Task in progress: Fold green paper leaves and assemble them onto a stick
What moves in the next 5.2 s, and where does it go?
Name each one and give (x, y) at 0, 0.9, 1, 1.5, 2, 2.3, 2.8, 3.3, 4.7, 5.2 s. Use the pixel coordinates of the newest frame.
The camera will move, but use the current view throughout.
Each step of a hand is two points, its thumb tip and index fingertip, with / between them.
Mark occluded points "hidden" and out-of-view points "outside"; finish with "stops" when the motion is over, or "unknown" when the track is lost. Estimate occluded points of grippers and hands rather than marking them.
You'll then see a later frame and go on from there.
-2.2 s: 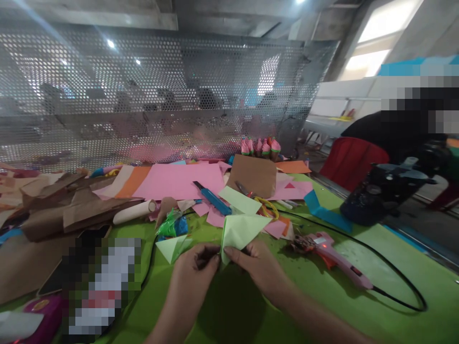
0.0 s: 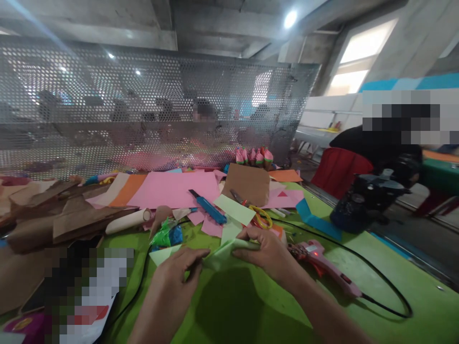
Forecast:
light green folded paper: (227, 254) (228, 264) (228, 264) (222, 239) (222, 228) (225, 231) (230, 238) (230, 248) (218, 245) (220, 243)
left hand: (198, 262)/(210, 253) (207, 265)/(217, 268) (212, 263)/(215, 275) (202, 247)/(201, 263) (205, 243)/(203, 259) (207, 245)/(207, 256) (207, 251)/(211, 259) (208, 249)/(212, 260) (203, 247)/(201, 262) (205, 247)/(206, 256)
right hand: (231, 251)/(234, 246) (229, 253)/(234, 253) (229, 253)/(234, 253) (242, 235)/(243, 223) (219, 253)/(216, 248) (221, 253)/(220, 250) (225, 259)/(223, 254) (224, 261)/(214, 244) (217, 257)/(212, 250) (214, 260)/(210, 254)

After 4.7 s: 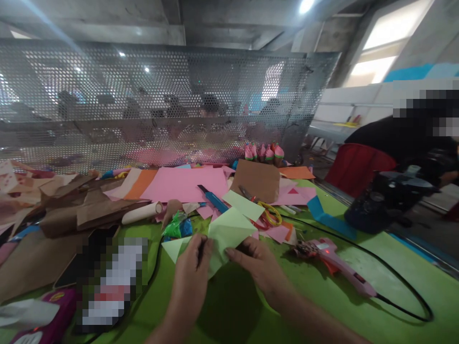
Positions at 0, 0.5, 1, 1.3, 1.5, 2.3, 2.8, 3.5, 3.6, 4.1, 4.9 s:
light green folded paper: (228, 239) (230, 237) (230, 243) (230, 250) (232, 252) (233, 251) (236, 249) (235, 248) (234, 248) (238, 254) (233, 246)
left hand: (213, 240)/(211, 254) (215, 240)/(216, 248) (215, 245)/(212, 261) (222, 260)/(224, 270) (219, 252)/(217, 266) (219, 253)/(220, 260) (207, 241)/(210, 241) (209, 243)/(209, 246) (207, 243)/(207, 247) (227, 253)/(230, 254) (222, 239)/(225, 247)
right hand: (227, 250)/(222, 243) (225, 252)/(220, 246) (246, 230)/(252, 211) (228, 252)/(228, 244) (238, 243)/(241, 246) (241, 242)/(244, 246) (247, 236)/(249, 240) (246, 236)/(250, 241) (246, 237)/(249, 242) (236, 248)/(241, 254) (231, 233)/(230, 236)

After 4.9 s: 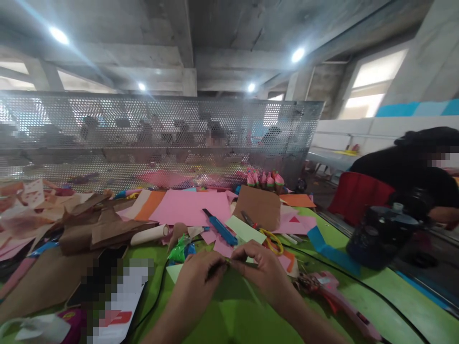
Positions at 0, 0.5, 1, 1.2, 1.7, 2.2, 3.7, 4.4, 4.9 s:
light green folded paper: (233, 272) (225, 257) (231, 280) (234, 281) (236, 286) (231, 281) (221, 269) (223, 274) (223, 273)
left hand: (223, 264)/(226, 272) (209, 248)/(209, 256) (219, 257)/(221, 267) (220, 260)/(224, 269) (223, 264)/(229, 270) (218, 257)/(223, 258) (211, 255)/(209, 251) (213, 259)/(210, 259) (211, 260)/(210, 260)
right hand: (231, 259)/(230, 262) (245, 248)/(237, 233) (235, 259)/(234, 261) (235, 260)/(228, 261) (236, 262)/(228, 263) (225, 282)/(224, 257) (243, 260)/(234, 242) (245, 256)/(242, 253) (246, 242)/(238, 249)

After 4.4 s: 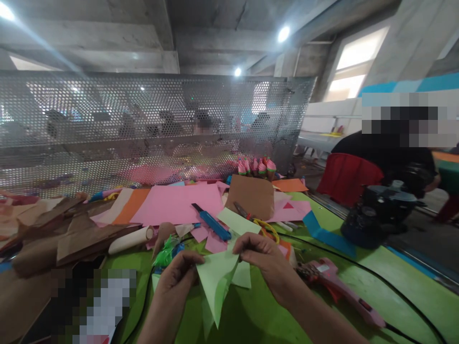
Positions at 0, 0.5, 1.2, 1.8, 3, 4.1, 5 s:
light green folded paper: (216, 280) (215, 280) (217, 284) (214, 284) (213, 278) (217, 288) (233, 316)
left hand: (203, 264)/(200, 263) (201, 266)/(200, 265) (200, 271)/(204, 268) (199, 275)/(207, 265) (210, 266)/(209, 261) (205, 278)/(213, 278) (213, 286)/(217, 293)
right hand: (240, 256)/(236, 253) (240, 240)/(231, 249) (228, 253)/(233, 260) (217, 294)/(213, 271) (220, 271)/(211, 268) (229, 258)/(225, 276) (222, 281)/(219, 284)

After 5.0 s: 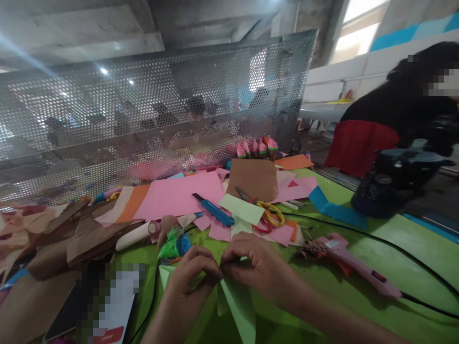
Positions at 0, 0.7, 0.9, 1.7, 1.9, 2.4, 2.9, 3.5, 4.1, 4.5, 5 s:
light green folded paper: (237, 301) (231, 285) (221, 276) (220, 274) (219, 276) (211, 270) (203, 264) (204, 265) (216, 269) (215, 268) (207, 266)
left hand: (216, 274)/(219, 281) (209, 266)/(212, 268) (208, 262)/(211, 262) (215, 259)/(218, 258) (214, 257)/(215, 258) unknown
right hand: (225, 268)/(222, 271) (224, 257)/(224, 254) (219, 269)/(219, 259) (223, 257)/(220, 261) (221, 260)/(217, 262) (229, 252)/(230, 229) (230, 252)/(226, 244) (235, 240)/(224, 238) (221, 254)/(220, 255) (222, 247)/(228, 260) (222, 253)/(226, 254)

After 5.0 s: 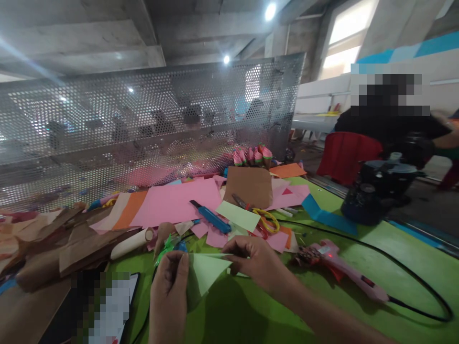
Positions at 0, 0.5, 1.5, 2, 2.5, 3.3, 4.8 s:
light green folded paper: (204, 272) (207, 271) (203, 269) (203, 271) (218, 280) (224, 268) (226, 271)
left hand: (190, 253)/(188, 261) (192, 254)/(188, 260) (186, 253)/(183, 258) (187, 252)/(185, 259) (212, 264)/(210, 256) (212, 264)/(217, 272) (206, 261)/(204, 267)
right hand: (219, 259)/(223, 260) (221, 253)/(228, 261) (229, 240)/(233, 253) (228, 242)/(232, 253) (220, 261)/(222, 268) (223, 250)/(228, 254) (222, 251)/(230, 258)

